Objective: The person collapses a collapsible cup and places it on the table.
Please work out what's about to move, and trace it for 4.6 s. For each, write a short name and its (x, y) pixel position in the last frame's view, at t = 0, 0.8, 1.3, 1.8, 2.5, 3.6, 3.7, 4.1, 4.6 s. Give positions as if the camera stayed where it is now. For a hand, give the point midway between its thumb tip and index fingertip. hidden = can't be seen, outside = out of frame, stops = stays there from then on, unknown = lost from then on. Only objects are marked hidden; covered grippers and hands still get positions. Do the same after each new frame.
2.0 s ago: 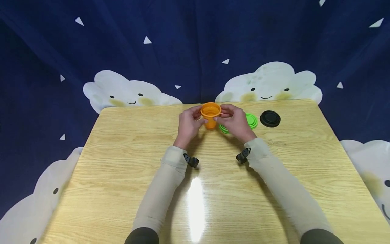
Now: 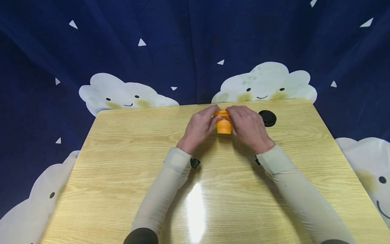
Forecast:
orange collapsible cup: (224, 121) (226, 121) (229, 117) (232, 112) (231, 111) (218, 106) (218, 106) (220, 106) (223, 109)
right hand: (229, 114) (231, 112) (234, 111) (239, 111) (240, 107) (227, 114) (227, 114) (229, 113) (231, 115)

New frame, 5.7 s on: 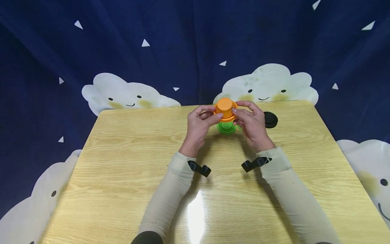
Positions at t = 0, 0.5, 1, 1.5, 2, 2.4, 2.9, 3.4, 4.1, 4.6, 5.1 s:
right hand: (236, 106) (235, 107) (237, 108) (238, 109) (235, 109) (236, 109) (232, 110) (231, 109) (230, 112) (234, 110) (231, 112)

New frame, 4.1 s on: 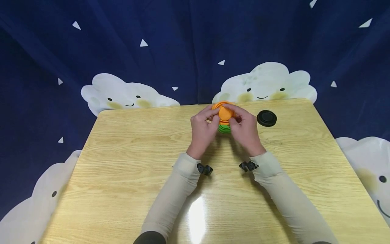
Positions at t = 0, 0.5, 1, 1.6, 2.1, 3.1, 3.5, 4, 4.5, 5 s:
orange collapsible cup: (224, 113) (224, 111) (223, 110) (221, 110) (219, 113) (211, 117) (208, 120) (206, 123) (205, 126) (203, 126)
left hand: (220, 111) (218, 107) (219, 111) (218, 112) (216, 113) (209, 118) (206, 121) (205, 125) (204, 128) (202, 129)
right hand: (229, 111) (233, 109) (230, 111) (228, 112) (225, 114) (217, 118) (214, 120) (211, 124) (208, 128) (209, 128)

